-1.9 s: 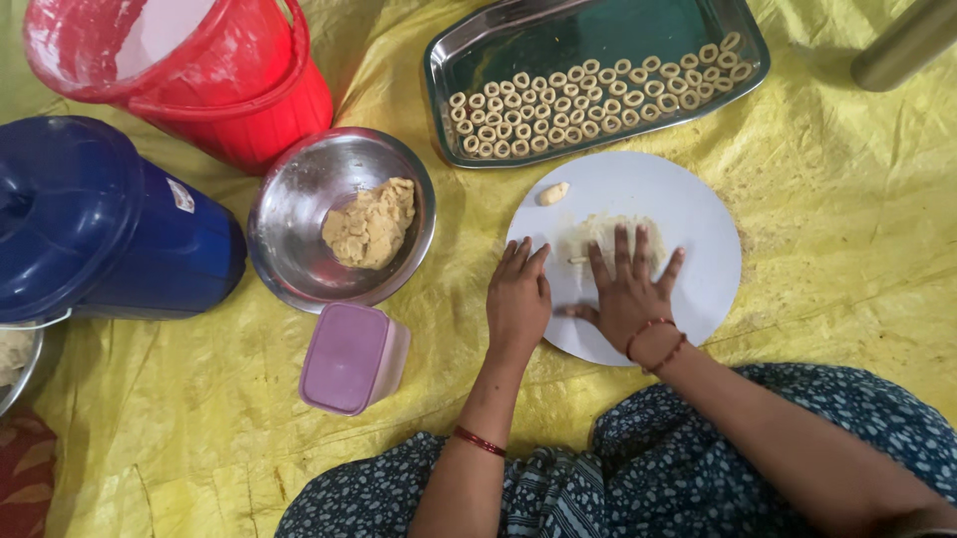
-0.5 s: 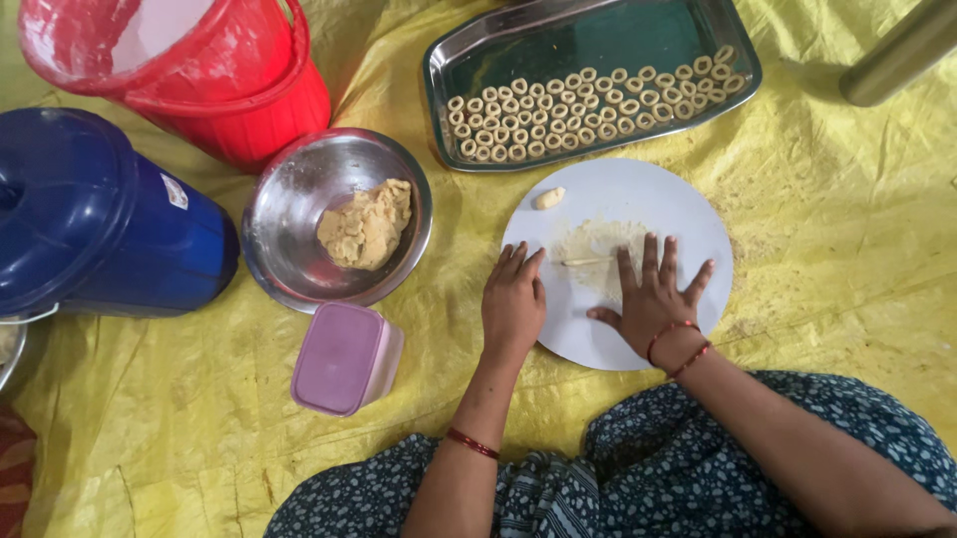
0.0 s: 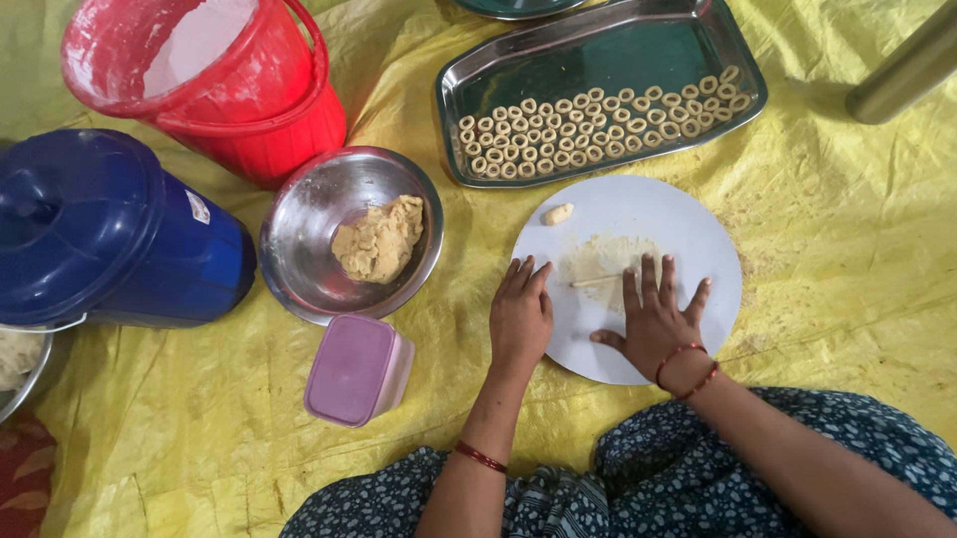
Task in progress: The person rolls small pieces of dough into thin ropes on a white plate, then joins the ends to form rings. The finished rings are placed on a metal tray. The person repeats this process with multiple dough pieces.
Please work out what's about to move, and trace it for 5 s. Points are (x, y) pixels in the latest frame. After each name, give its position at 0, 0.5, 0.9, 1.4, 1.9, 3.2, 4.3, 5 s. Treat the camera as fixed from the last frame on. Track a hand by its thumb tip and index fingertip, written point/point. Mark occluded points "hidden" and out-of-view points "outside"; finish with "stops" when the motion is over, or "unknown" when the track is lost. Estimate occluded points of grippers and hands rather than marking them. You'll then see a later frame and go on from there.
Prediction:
short dough rope / ring: (601, 279) (601, 280) (599, 280) (600, 288) (616, 305) (586, 291) (594, 306) (609, 325)
left hand: (540, 289)/(546, 266) (542, 289)/(547, 264) (544, 291)/(549, 267) (544, 291)/(548, 266) (604, 319)/(615, 315) (575, 286)/(575, 275) (587, 307)/(587, 289) (598, 311)/(598, 295)
right hand: (594, 337)/(631, 270) (581, 339)/(601, 273) (566, 345)/(583, 278) (589, 346)/(591, 288) (623, 299)/(624, 298) (603, 298)/(599, 285) (599, 307)/(596, 275) (603, 309)/(592, 287)

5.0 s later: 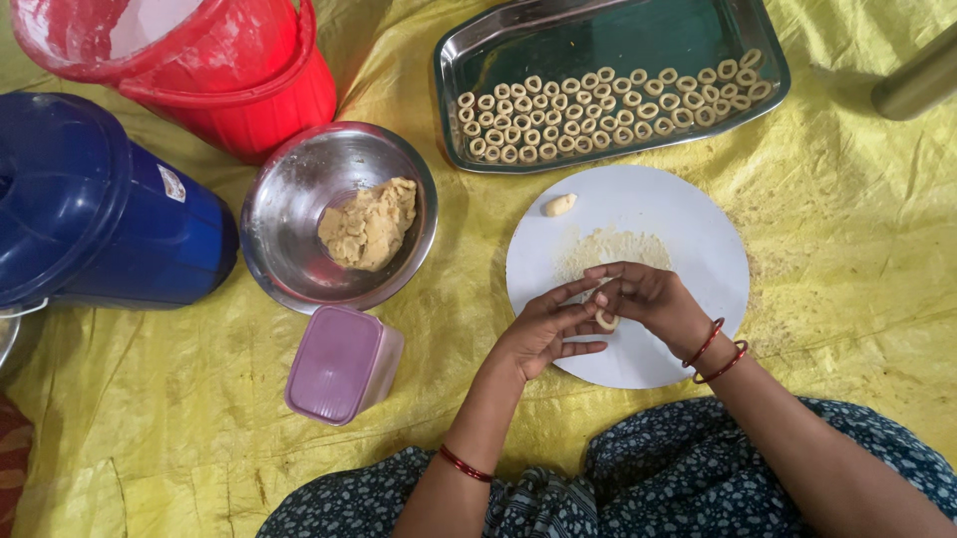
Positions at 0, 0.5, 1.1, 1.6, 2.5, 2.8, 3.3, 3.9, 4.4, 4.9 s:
short dough rope / ring: (606, 318) (608, 327) (597, 320) (565, 284) hidden hidden (562, 65) (567, 57) (567, 57) hidden
dough lump / long rope: (559, 205) (559, 205) (559, 205) (559, 205) (559, 205) (559, 205) (559, 205) (559, 205) (571, 183) hidden
left hand: (594, 304)/(595, 285) (603, 317)/(602, 293) (592, 309)/(594, 292) (550, 277)/(551, 263) (546, 102)/(545, 84) (556, 56)/(560, 58) (546, 65)/(562, 60) (538, 61)/(559, 32) (579, 189)/(577, 166) (624, 191)/(583, 137)
right hand: (600, 302)/(590, 278) (617, 291)/(602, 265) (648, 245)/(642, 222) (663, 242)/(657, 232) (664, 246)/(654, 236) (659, 244)/(649, 235) (662, 245)/(646, 235) (658, 248)/(644, 236) (660, 234)/(649, 219) (690, 208)/(688, 196)

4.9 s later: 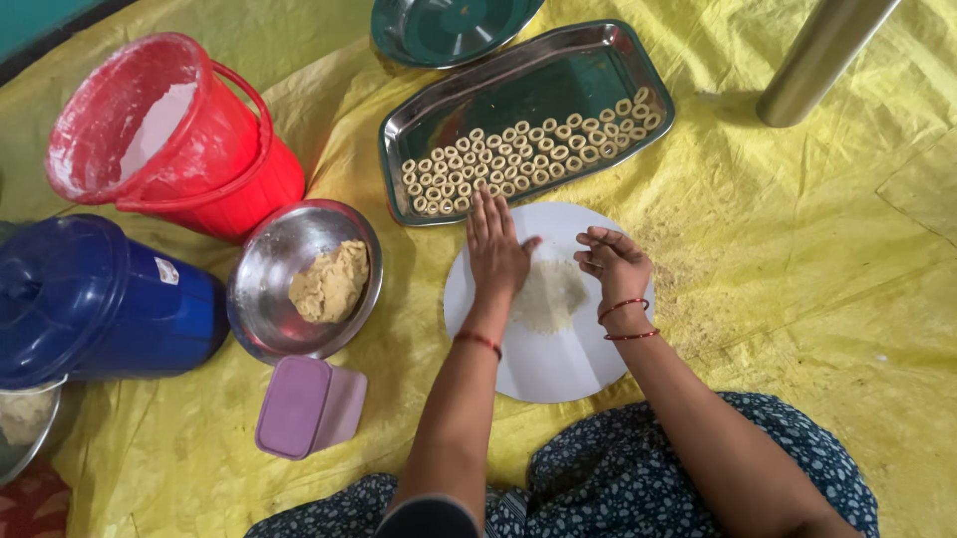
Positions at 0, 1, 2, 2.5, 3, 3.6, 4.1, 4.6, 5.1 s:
dough lump / long rope: hidden hidden (491, 325) (474, 277) (489, 325) (486, 323) (480, 291) (482, 336) (469, 288)
left hand: (541, 236)/(496, 196) (545, 241)/(499, 200) (573, 339)/(527, 289) (537, 217)/(484, 190) (571, 324)/(513, 284) (574, 296)/(540, 248) (560, 229)/(518, 190) (577, 329)/(534, 273) (549, 233)/(512, 193)

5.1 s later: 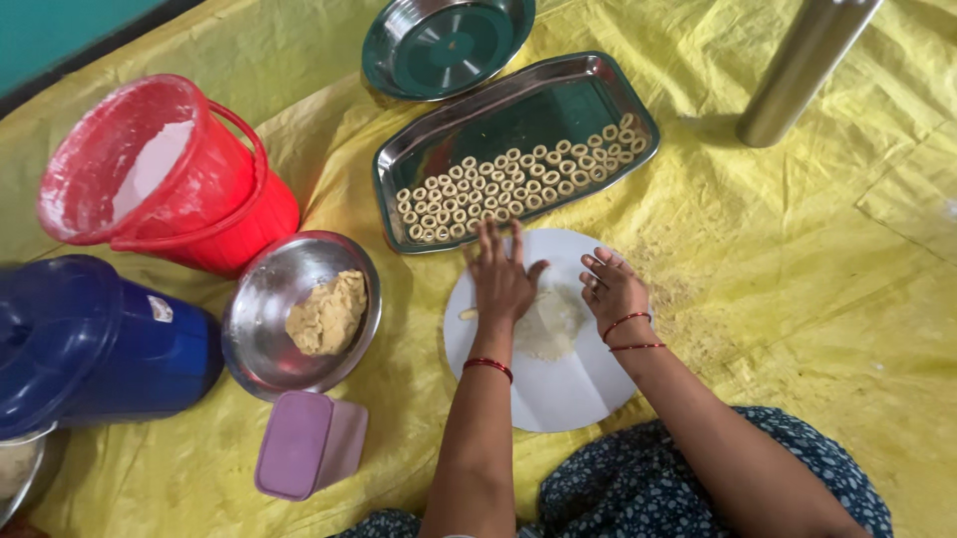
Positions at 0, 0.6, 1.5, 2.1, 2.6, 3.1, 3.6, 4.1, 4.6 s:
dough lump / long rope: (471, 314) (489, 337) (481, 321) (522, 337) (515, 332) (519, 334) (496, 324) (494, 323) (481, 328)
left hand: (550, 258)/(512, 219) (586, 298)/(548, 247) (557, 257)/(518, 224) (521, 296)/(485, 248) (521, 272)/(482, 242) (519, 310)/(488, 271) (589, 304)/(559, 254) (600, 365)/(560, 317) (569, 264)/(528, 222)
right hand: (599, 263)/(600, 253) (598, 263)/(599, 253) (612, 260)/(614, 243) (609, 263)/(611, 246) (606, 267)/(608, 250) (602, 267)/(605, 250) (608, 268)/(609, 251) (614, 264)/(620, 248) (615, 262)/(619, 248)

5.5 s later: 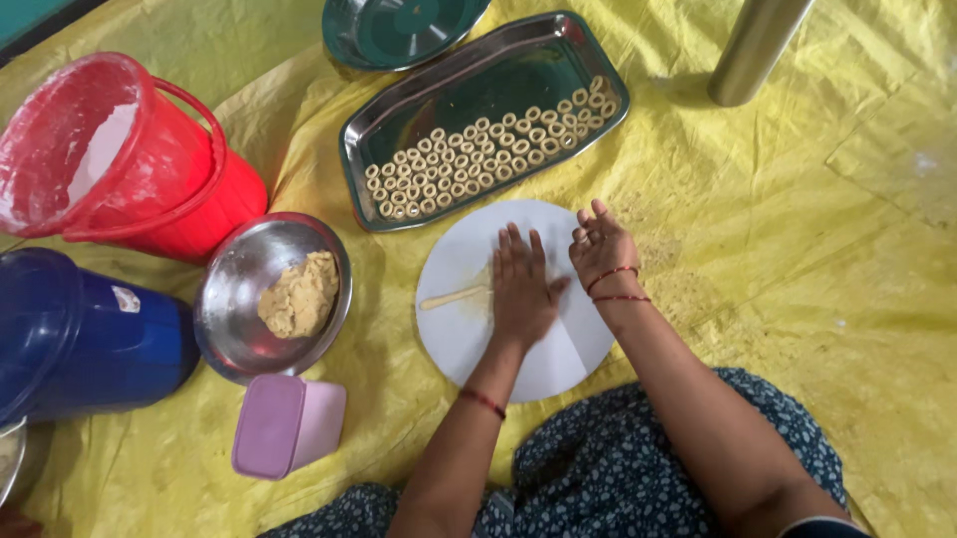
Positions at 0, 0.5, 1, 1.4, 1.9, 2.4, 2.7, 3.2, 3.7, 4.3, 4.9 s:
short dough rope / ring: hidden (518, 300) (504, 311) (494, 306) (492, 307) (497, 318) (501, 321) (502, 325) (504, 332) (513, 335) (503, 330)
left hand: (567, 281)/(531, 234) (474, 331)/(469, 316) (491, 317)/(495, 311) (475, 311)/(476, 300) (478, 312)/(473, 295) (482, 311)/(488, 304) (486, 314)/(494, 310) (488, 316)/(496, 314) (496, 327)/(495, 306) (498, 330)/(503, 308) (492, 322)/(493, 303)
right hand: (592, 219)/(597, 203) (528, 287)/(523, 277) (513, 319)/(509, 308) (512, 314)/(509, 299) (505, 298)/(499, 288) (491, 316)/(491, 306) (495, 316)/(492, 294) (497, 319)/(490, 298) (498, 317)/(482, 300) (509, 301)/(496, 284) (502, 323)/(495, 305)

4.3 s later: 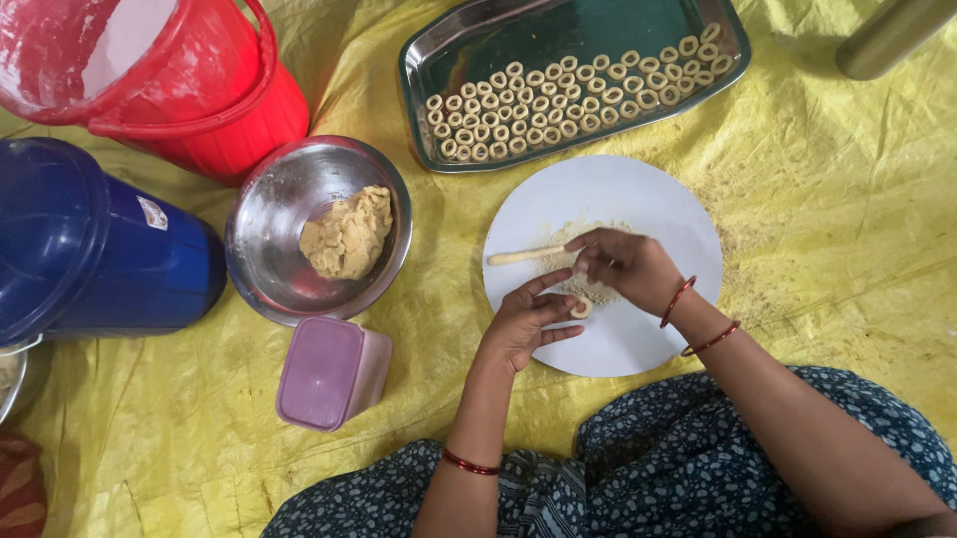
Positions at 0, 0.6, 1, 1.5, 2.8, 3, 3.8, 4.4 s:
short dough rope / ring: (580, 306) (571, 299) (571, 296) (559, 294) hidden hidden (589, 60) hidden
left hand: (573, 300)/(571, 276) (567, 291)/(559, 270) (568, 293)/(561, 270) (553, 289)/(550, 267) (586, 47)/(595, 33) (590, 47)/(600, 45) (575, 47)/(587, 31) (558, 200)/(562, 169)
right hand: (586, 270)/(573, 250) (578, 293)/(569, 272) (583, 284)/(569, 265) (597, 262)/(583, 246) (618, 235)/(604, 233) (617, 238)/(604, 232) (615, 234)/(603, 230) (603, 247)/(591, 233)

